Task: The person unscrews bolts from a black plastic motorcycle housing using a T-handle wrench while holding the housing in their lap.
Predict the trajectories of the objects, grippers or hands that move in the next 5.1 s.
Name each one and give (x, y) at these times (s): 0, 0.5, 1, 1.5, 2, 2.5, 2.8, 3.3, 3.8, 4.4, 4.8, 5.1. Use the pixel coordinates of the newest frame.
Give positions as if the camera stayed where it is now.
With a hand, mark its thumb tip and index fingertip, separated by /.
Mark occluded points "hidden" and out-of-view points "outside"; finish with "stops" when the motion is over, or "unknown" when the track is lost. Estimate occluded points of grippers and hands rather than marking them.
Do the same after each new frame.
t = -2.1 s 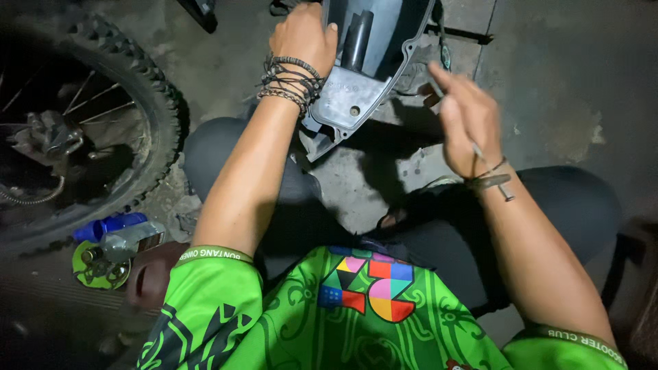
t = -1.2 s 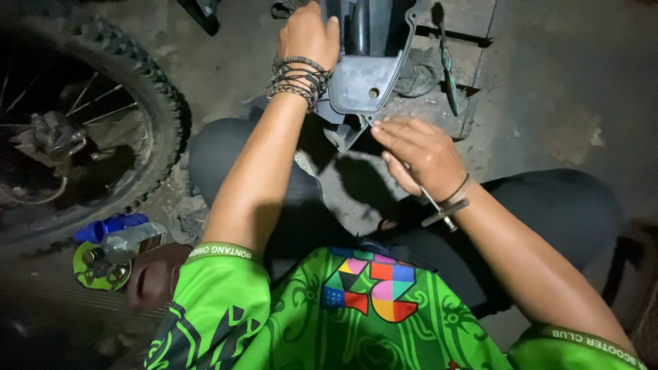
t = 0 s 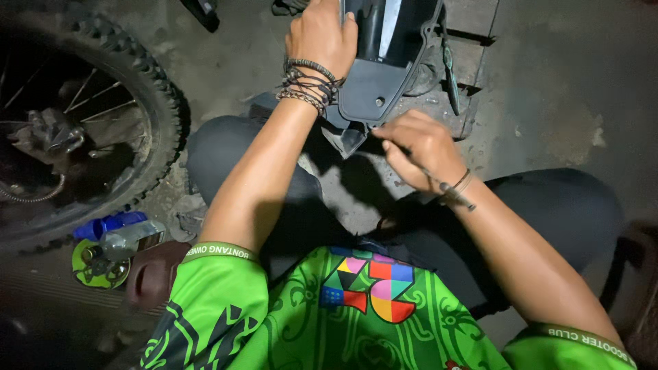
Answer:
black plastic motorcycle housing: (389, 41) (395, 42) (398, 41) (403, 42) (405, 40) (403, 39) (403, 38) (404, 34) (402, 29) outside outside outside
metal T-handle wrench: (426, 173) (431, 157) (434, 154) (427, 171) (417, 187) (435, 159) (433, 165) (405, 190) (407, 190) (410, 184) (405, 178) (404, 175)
left hand: (348, 14)/(338, 2) (360, 19)/(350, 2) (363, 18)/outside (366, 15)/outside (371, 15)/outside (367, 17)/outside (367, 15)/outside (365, 15)/(352, 2) (363, 10)/(349, 2) (367, 12)/(355, 7) (365, 22)/(355, 6) (365, 19)/(354, 5)
right hand: (388, 140)/(374, 134) (392, 139)/(376, 134) (391, 135)/(376, 133) (386, 136)/(375, 138) (386, 151)/(377, 147) (391, 139)/(377, 136) (388, 145)/(375, 143) (378, 154)/(369, 144) (381, 154)/(369, 144) (383, 152)/(369, 143) (377, 153)/(379, 156) (374, 154)/(376, 153)

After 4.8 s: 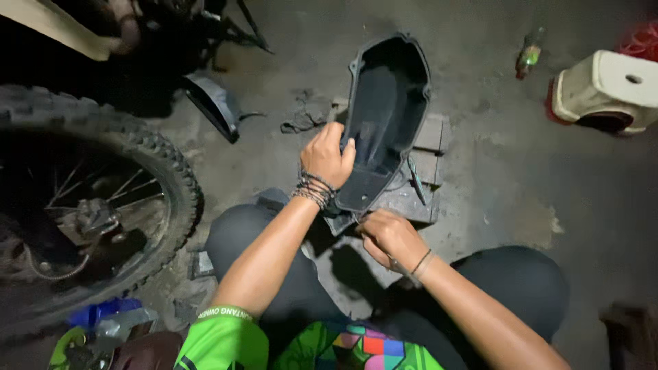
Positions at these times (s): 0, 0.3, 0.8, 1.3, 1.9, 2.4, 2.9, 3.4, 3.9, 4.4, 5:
metal T-handle wrench: (389, 255) (388, 253) (394, 252) (400, 251) (387, 264) (386, 262) (387, 258) (392, 254) (391, 254) (402, 242) (405, 237)
right hand: (364, 234)/(366, 236) (361, 235)/(363, 234) (365, 233)/(361, 230) (365, 229)/(360, 227) (372, 238)/(369, 236) (365, 243)/(374, 242) (363, 238)/(360, 235) (363, 235)/(359, 231) (367, 234)/(358, 230) (369, 228)/(361, 229) (371, 222)/(362, 225)

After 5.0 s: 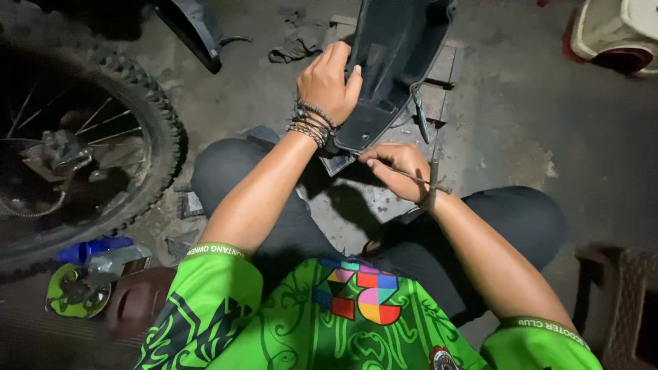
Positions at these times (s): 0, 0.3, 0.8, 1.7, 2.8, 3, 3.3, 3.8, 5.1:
metal T-handle wrench: (407, 175) (406, 173) (390, 197) (398, 191) (385, 202) (384, 201) (388, 203) (385, 206) (401, 191)
right hand: (372, 159)/(361, 162) (370, 159)/(360, 161) (369, 177)/(361, 169) (365, 170)/(357, 170) (368, 177)/(369, 177) (365, 180)/(365, 174) (367, 177)/(358, 169) (364, 177)/(359, 168) (365, 169)/(358, 170)

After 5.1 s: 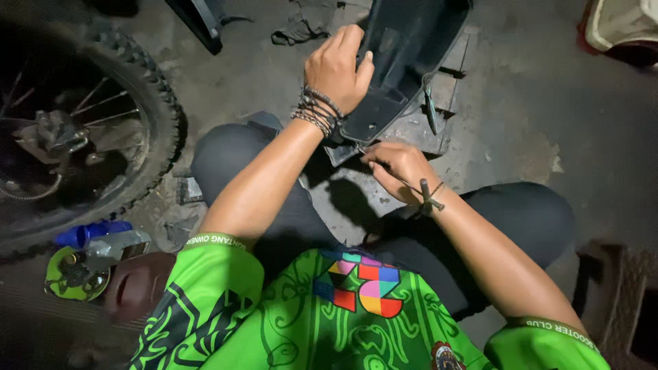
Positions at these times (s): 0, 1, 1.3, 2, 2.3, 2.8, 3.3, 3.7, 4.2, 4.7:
metal T-handle wrench: (407, 184) (386, 194) (381, 199) (384, 199) (390, 193) (407, 183) (404, 180) (412, 176) stops
right hand: (371, 160)/(363, 161) (368, 172)/(375, 172) (368, 174)/(372, 175) (368, 170)/(368, 168) (369, 178)/(373, 172) (373, 160)/(364, 161) stops

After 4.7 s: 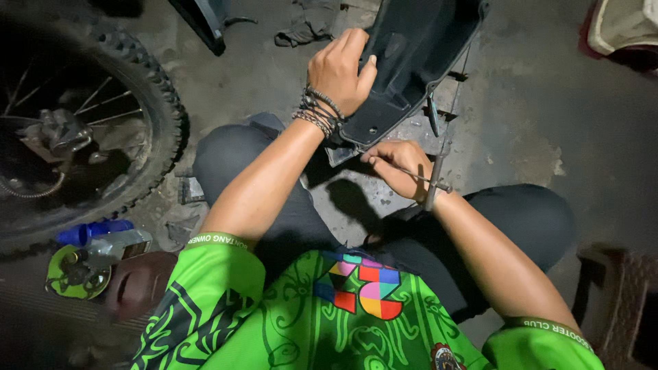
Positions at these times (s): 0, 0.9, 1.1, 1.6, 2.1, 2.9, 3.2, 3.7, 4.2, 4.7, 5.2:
black plastic motorcycle housing: (414, 49) (408, 49) (408, 50) (409, 50) (410, 46) (413, 50) (415, 52) (415, 52) (500, 66) (476, 80) (450, 109)
metal T-handle wrench: (411, 174) (388, 196) (385, 198) (389, 196) (384, 201) (377, 206) (388, 199) (447, 170) (518, 150) (517, 144) hidden
left hand: (373, 55)/(363, 52) (370, 51)/(361, 48) (369, 51)/(358, 50) (370, 53)/(360, 50) (373, 53)/(361, 53) (375, 57)/(365, 55) (376, 60)/(367, 54) (372, 50)/(365, 46) (394, 79)/(386, 75) (384, 99)/(385, 95) (384, 93)/(375, 98)
right hand: (372, 159)/(363, 161) (368, 172)/(359, 168) (367, 175)/(358, 165) (369, 176)/(360, 170) (367, 177)/(361, 174) (366, 176)/(371, 180) (365, 172)/(359, 173) (408, 144)/(392, 149) (515, 109)/(507, 134) (515, 116)/(501, 138) (516, 155)/(498, 170)

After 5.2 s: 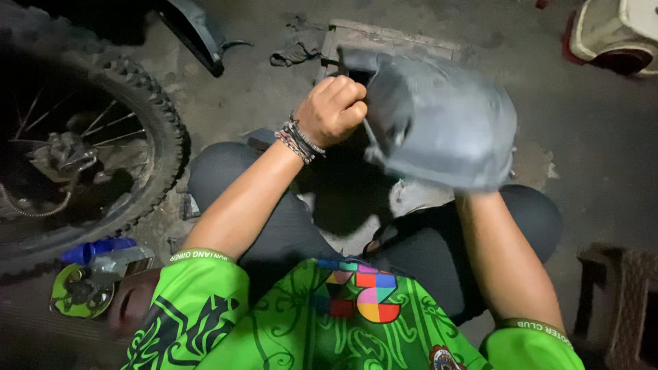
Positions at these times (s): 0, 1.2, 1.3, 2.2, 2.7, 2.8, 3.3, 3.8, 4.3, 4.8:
black plastic motorcycle housing: (434, 118) (440, 69) (441, 44) (361, 83) (361, 84) (362, 84) (389, 85) (393, 86) (398, 85) (402, 85)
metal T-handle wrench: hidden (468, 151) (469, 150) (453, 149) (408, 167) (410, 167) (406, 142) (399, 155) (398, 161) (398, 161)
left hand: (367, 105)/(360, 110) (348, 67)/(352, 69) (359, 47)/(345, 44) (323, 45)/(315, 59) (322, 45)/(315, 61) (325, 46)/(317, 63) (354, 58)/(351, 48) (364, 60)/(354, 55) (371, 63)/(362, 56) (372, 67)/(361, 64)
right hand: (502, 159)/(487, 174) (452, 103)/(437, 116) (445, 105)/(432, 118) (424, 110)/(401, 110) (369, 153)/(364, 155) (369, 154)/(363, 156) (376, 151)/(363, 160) (365, 153)/(358, 160) (364, 156)/(357, 162) (364, 158)/(358, 166)

